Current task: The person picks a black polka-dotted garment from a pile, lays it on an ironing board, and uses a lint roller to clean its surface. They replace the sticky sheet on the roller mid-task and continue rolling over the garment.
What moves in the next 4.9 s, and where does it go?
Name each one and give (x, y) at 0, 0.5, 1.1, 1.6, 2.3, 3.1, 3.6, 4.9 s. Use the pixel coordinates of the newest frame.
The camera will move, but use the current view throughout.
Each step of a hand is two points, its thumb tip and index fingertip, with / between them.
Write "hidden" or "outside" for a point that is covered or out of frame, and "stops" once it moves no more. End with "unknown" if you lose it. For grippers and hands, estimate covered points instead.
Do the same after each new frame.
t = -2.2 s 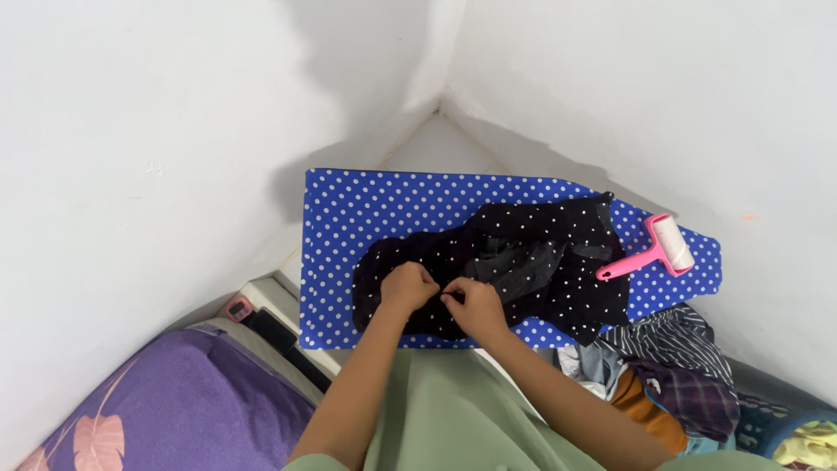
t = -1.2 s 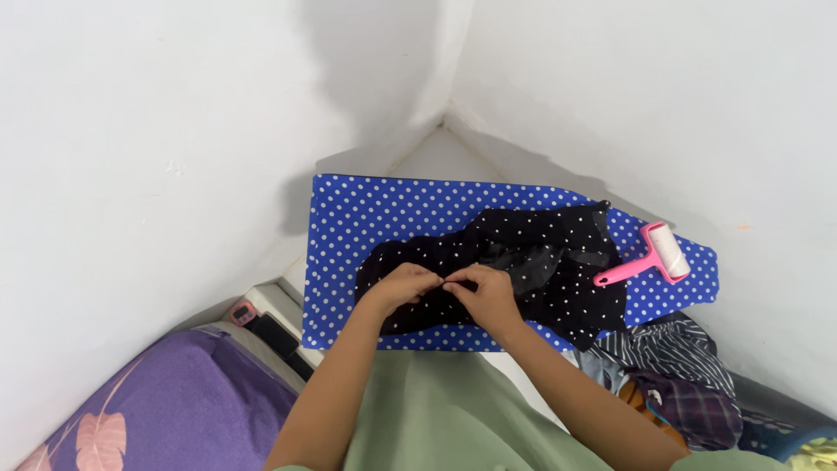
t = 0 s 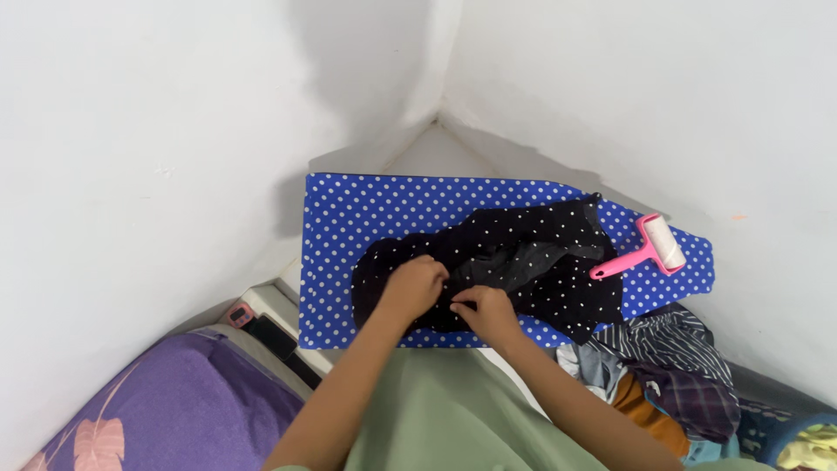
left hand: (435, 276)/(438, 277) (442, 270)/(436, 270) (461, 278)/(461, 285) (460, 280)/(461, 288) (459, 276)/(461, 279) (424, 299)/(423, 294) (463, 306)/(451, 287) (482, 274)/(485, 274)
right hand: (455, 307)/(455, 299) (475, 301)/(476, 295) (472, 286)/(472, 279) (468, 290)/(469, 281) (476, 280)/(473, 276) (476, 308)/(478, 304) (477, 321)/(473, 309) (495, 305)/(492, 299)

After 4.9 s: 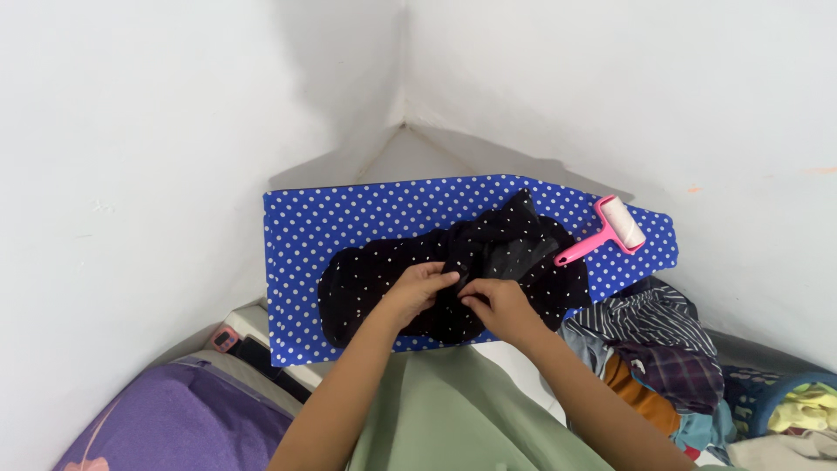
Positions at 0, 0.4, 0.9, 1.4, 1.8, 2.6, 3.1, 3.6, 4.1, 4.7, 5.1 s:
left hand: (452, 272)/(456, 272) (456, 279)/(453, 279) (455, 279)/(455, 284) (459, 291)/(451, 295) (451, 285)/(447, 282) (427, 284)/(422, 267) (456, 273)/(454, 273) (455, 277)/(456, 287) (453, 290)/(454, 291) (443, 286)/(448, 289) (412, 289)/(406, 284)
right hand: (466, 302)/(463, 296) (471, 289)/(469, 282) (466, 289)/(463, 281) (465, 292)/(465, 283) (465, 288)/(461, 284) (453, 313)/(454, 306) (470, 296)/(471, 289) (462, 291)/(463, 282) (462, 291)/(463, 283) (462, 292)/(462, 285) (465, 307)/(466, 301)

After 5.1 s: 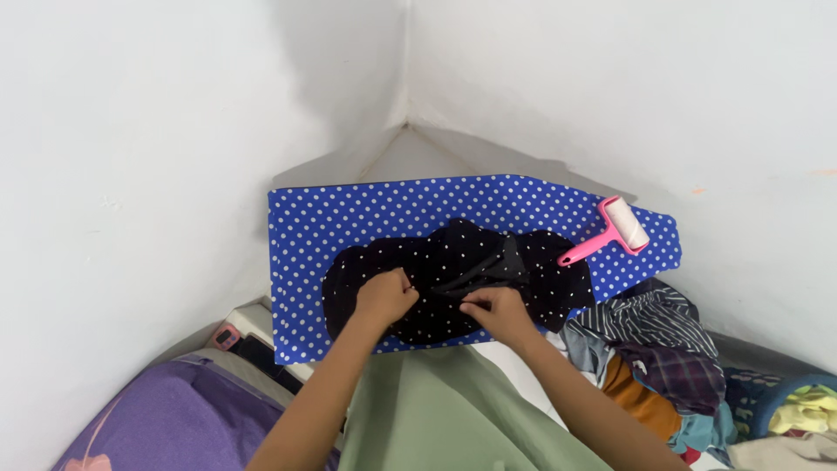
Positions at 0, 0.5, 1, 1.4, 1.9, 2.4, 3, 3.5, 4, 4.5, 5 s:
black polka-dotted garment: (452, 281) (464, 286) (462, 288) (460, 290) (460, 294) (455, 285) (454, 286) (448, 238) (428, 243) (439, 245) (429, 252)
pink lint roller: (613, 232) (613, 232) (613, 232) (613, 232) (613, 232) (613, 232) (613, 232) (613, 232) (567, 255) (598, 231) (589, 230)
left hand: (413, 287)/(408, 283) (464, 276)/(457, 273) (470, 276)/(468, 273) (471, 279)/(470, 275) (469, 284)/(474, 269) (441, 258)/(425, 225) (363, 286)/(370, 290) (335, 255)/(334, 260) (289, 252)/(296, 249) (357, 264)/(352, 264) (344, 266)/(351, 264)
right hand: (466, 306)/(467, 300) (473, 302)/(475, 294) (482, 284)/(485, 276) (481, 287)/(484, 278) (480, 283)/(481, 275) (500, 258)/(509, 246) (493, 296)/(493, 294) (486, 293)/(509, 265) (503, 266)/(524, 265) (576, 267)/(603, 254) (479, 286)/(485, 273)

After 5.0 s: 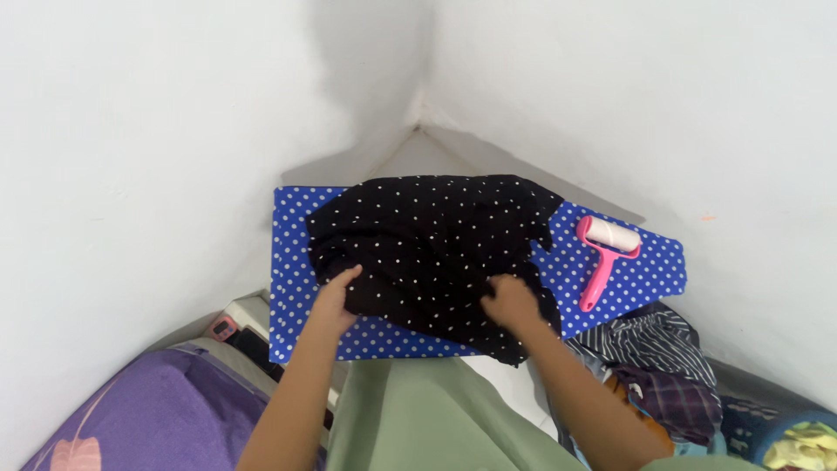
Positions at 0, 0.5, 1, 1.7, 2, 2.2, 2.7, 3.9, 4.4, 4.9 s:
black polka-dotted garment: (439, 256) (441, 258) (442, 255) (434, 242) (429, 246) (430, 245) (423, 239) (415, 224) (419, 236) (436, 250)
left hand: (354, 264)/(361, 262) (302, 260)/(310, 251) (316, 273)/(336, 269) (292, 254)/(293, 235) (321, 284)/(325, 283) (326, 279)/(323, 267) (258, 253)/(272, 249) (295, 244)/(312, 239) (294, 240)/(314, 235) (288, 269)/(303, 265)
right hand: (487, 294)/(494, 282) (554, 206)/(556, 194) (520, 284)/(518, 284) (595, 213)/(591, 216) (555, 253)/(552, 253) (545, 260)/(542, 258) (584, 248)/(578, 247) (548, 217)/(530, 220) (490, 240)/(500, 241) (583, 251)/(586, 243)

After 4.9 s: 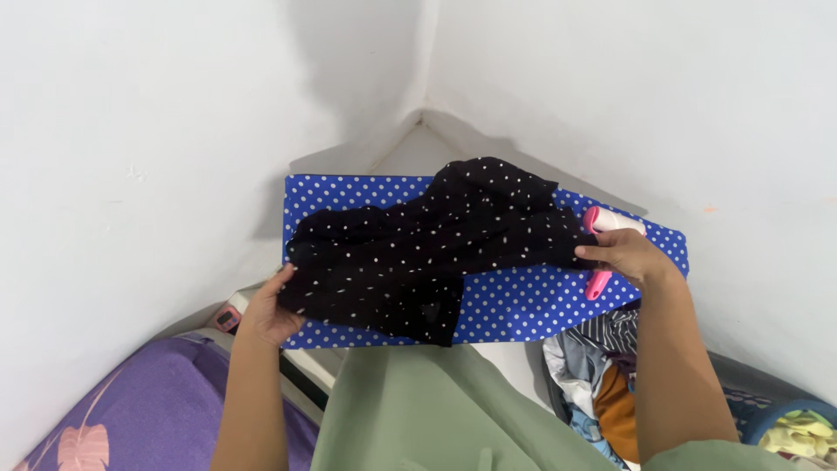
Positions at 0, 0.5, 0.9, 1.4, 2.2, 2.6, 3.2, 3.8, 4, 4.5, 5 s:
black polka-dotted garment: (437, 246) (440, 235) (456, 129) (447, 198) (431, 244) (431, 238) (427, 257) (422, 262) (421, 262) (411, 261) (438, 260)
left hand: (288, 266)/(303, 261) (315, 239)/(330, 243) (247, 101)/(288, 103) (296, 226)/(309, 229) (335, 281)/(332, 286) (363, 288)/(350, 259) (332, 365)/(332, 371) (294, 262)/(291, 273) (281, 261)/(282, 267) (271, 261)/(243, 260) (484, 285)/(487, 258)
right hand: (581, 246)/(583, 239) (596, 212)/(588, 216) (667, 86)/(653, 86) (580, 219)/(577, 224) (542, 274)/(552, 275) (535, 267)/(550, 273) (543, 325)/(552, 323) (506, 287)/(514, 247) (502, 290)/(523, 251) (540, 268)/(554, 271) (564, 258)/(584, 264)

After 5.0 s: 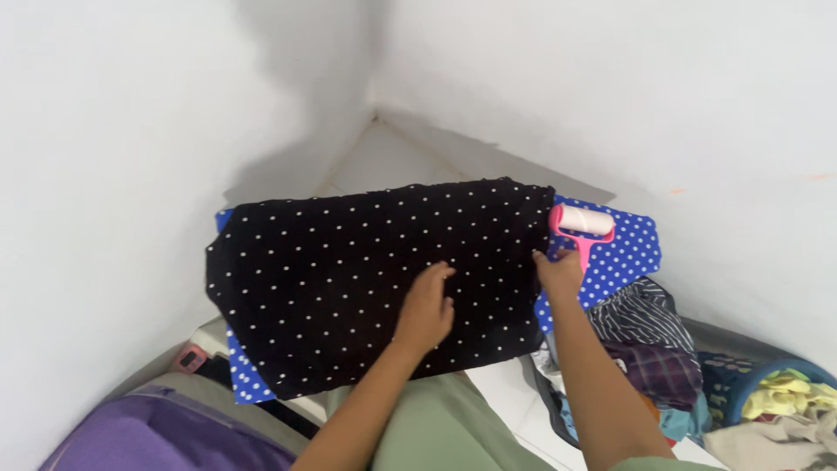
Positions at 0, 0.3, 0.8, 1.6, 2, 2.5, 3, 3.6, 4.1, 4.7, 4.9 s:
pink lint roller: (582, 237) (591, 239) (603, 234) (497, 258) (412, 365) (315, 405) (308, 419) (321, 415) (325, 396) (346, 360) (336, 375)
left hand: (447, 298)/(447, 270) (497, 322)/(501, 289) (517, 315)/(516, 266) (466, 265)/(443, 232) (420, 307)/(397, 251) (380, 315)/(355, 265) (373, 317)/(350, 268) (383, 320)/(359, 270) (395, 322)/(359, 257) (380, 327)/(363, 284) (387, 326)/(371, 283)
right hand: (530, 253)/(551, 257) (550, 256)/(560, 260) (588, 252)/(613, 238) (498, 266)/(523, 234) (431, 292)/(427, 274) (386, 306)/(380, 293) (379, 309)/(372, 297) (387, 305)/(382, 289) (400, 273)/(400, 268) (431, 225)/(427, 215) (397, 286)/(397, 271)

